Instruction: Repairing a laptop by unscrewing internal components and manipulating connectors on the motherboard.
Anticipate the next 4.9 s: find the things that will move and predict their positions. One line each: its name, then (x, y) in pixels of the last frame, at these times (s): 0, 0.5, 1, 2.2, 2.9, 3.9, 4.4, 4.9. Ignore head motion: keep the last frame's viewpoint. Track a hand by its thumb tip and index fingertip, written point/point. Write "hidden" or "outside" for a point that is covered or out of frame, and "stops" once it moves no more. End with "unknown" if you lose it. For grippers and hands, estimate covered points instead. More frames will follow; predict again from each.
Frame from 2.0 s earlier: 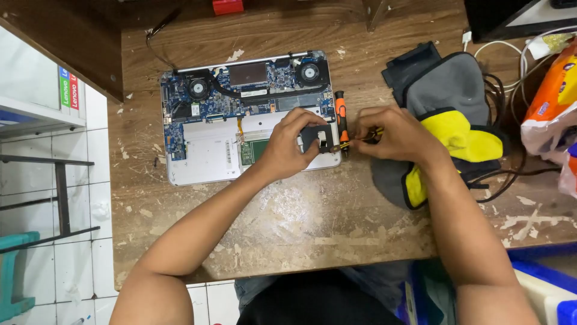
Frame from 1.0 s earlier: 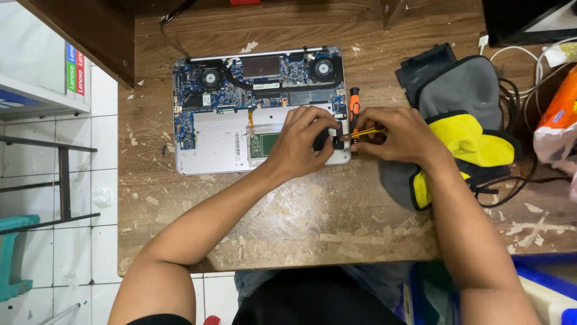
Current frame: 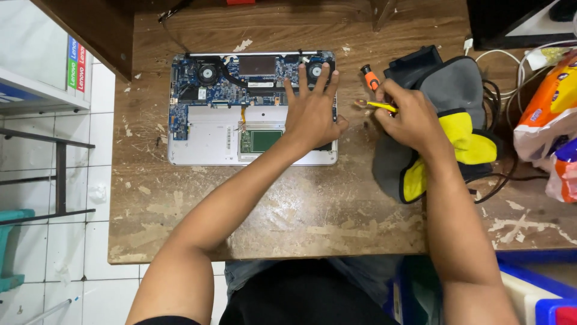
opened silver laptop: (253, 107) (269, 123) (274, 126) (276, 113) (267, 108) (279, 115) stops
orange and black screwdriver: (374, 86) (371, 81) (325, 96) (272, 154) (265, 121) (393, 67) (392, 48) (370, 79)
slim yellow hand tool: (380, 106) (371, 102) (336, 117) (294, 176) (282, 149) (383, 129) (373, 135) (373, 135)
left hand: (338, 123)/(335, 76) (335, 175)/(356, 132) (281, 218)/(329, 198) (214, 159)/(213, 164) (245, 143)/(243, 111) (283, 177)/(284, 127) (281, 178)/(278, 128) (278, 177)/(277, 127)
right hand: (377, 113)/(382, 102) (378, 106)/(361, 95) (340, 114)/(319, 109) (289, 175)/(300, 170) (281, 154)/(280, 148) (370, 95)/(377, 83) (370, 79)/(377, 47) (360, 102)/(366, 83)

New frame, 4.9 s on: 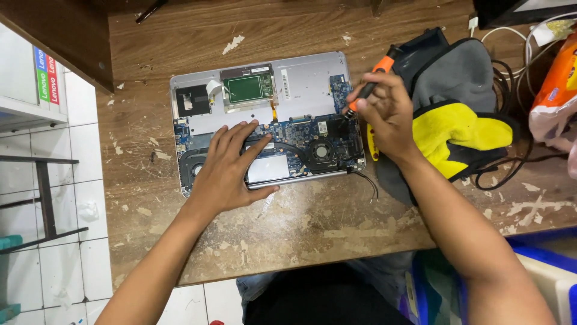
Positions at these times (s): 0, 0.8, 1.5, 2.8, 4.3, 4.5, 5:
orange and black screwdriver: (372, 79) (417, 85) (347, 88) (345, 114) (337, 119) stops
left hand: (277, 190)/(270, 136) (305, 195)/(300, 141) (353, 175)/(332, 184) (302, 133)/(300, 123) (316, 139)/(312, 136) stops
right hand: (359, 102)/(364, 82) (407, 102)/(446, 54) (335, 106)/(369, 50) (333, 127)/(355, 93) (329, 133)/(338, 104) stops

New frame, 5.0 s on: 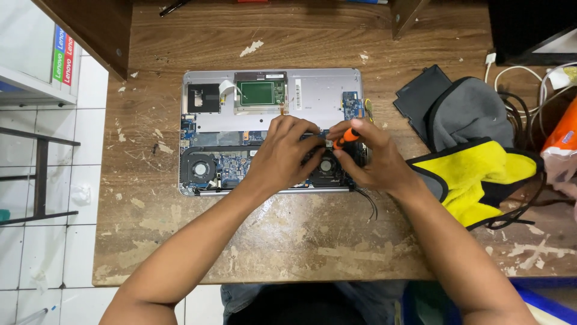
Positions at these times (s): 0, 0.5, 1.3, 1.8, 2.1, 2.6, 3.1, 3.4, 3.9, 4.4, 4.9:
left hand: (320, 152)/(317, 147) (321, 152)/(320, 146) (341, 132)/(354, 117) (345, 155)/(362, 131) (345, 151)/(360, 127) (348, 152)/(363, 128) (341, 140)/(357, 119) (347, 143)/(362, 123) (347, 144)/(362, 123) (349, 154)/(366, 136) (355, 153)/(362, 140)
right hand: (337, 150)/(352, 117) (341, 147)/(351, 114) (336, 149)/(340, 125) (337, 159)/(332, 144) (342, 150)/(338, 144) (345, 152)/(336, 141) (337, 147)/(331, 131) (340, 157)/(331, 139) (342, 147)/(333, 138) (345, 152)/(335, 145) (339, 154)/(339, 140)

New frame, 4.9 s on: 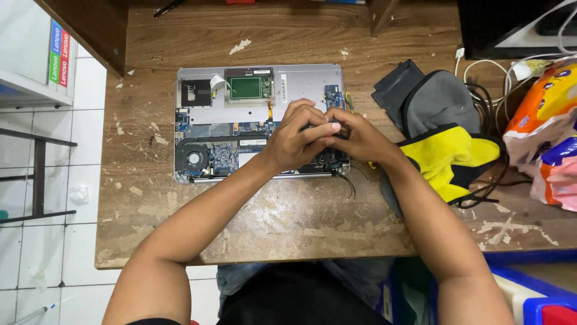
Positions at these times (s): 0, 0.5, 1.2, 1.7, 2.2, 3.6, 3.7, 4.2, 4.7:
right hand: (322, 143)/(321, 130) (321, 142)/(320, 130) (323, 138)/(319, 134) (326, 140)/(322, 136) (319, 139)/(312, 121) (319, 141)/(322, 131) (321, 142)/(320, 132) (315, 142)/(314, 132) (321, 140)/(314, 128)

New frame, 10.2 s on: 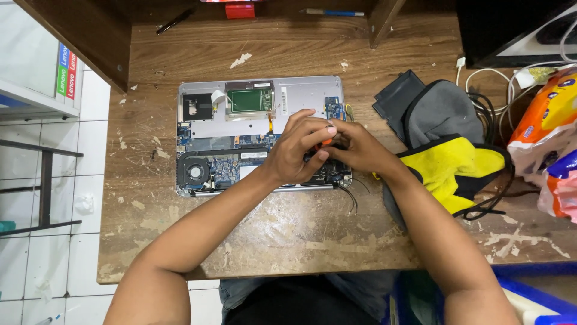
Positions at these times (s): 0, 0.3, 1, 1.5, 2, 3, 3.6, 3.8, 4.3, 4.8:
left hand: (327, 156)/(335, 130) (326, 157)/(335, 129) (326, 156)/(334, 130) (320, 159)/(333, 129) (314, 161)/(331, 125) (319, 158)/(330, 123) (323, 155)/(334, 123) (323, 154)/(332, 122) (324, 148)/(333, 122) (328, 145)/(333, 123)

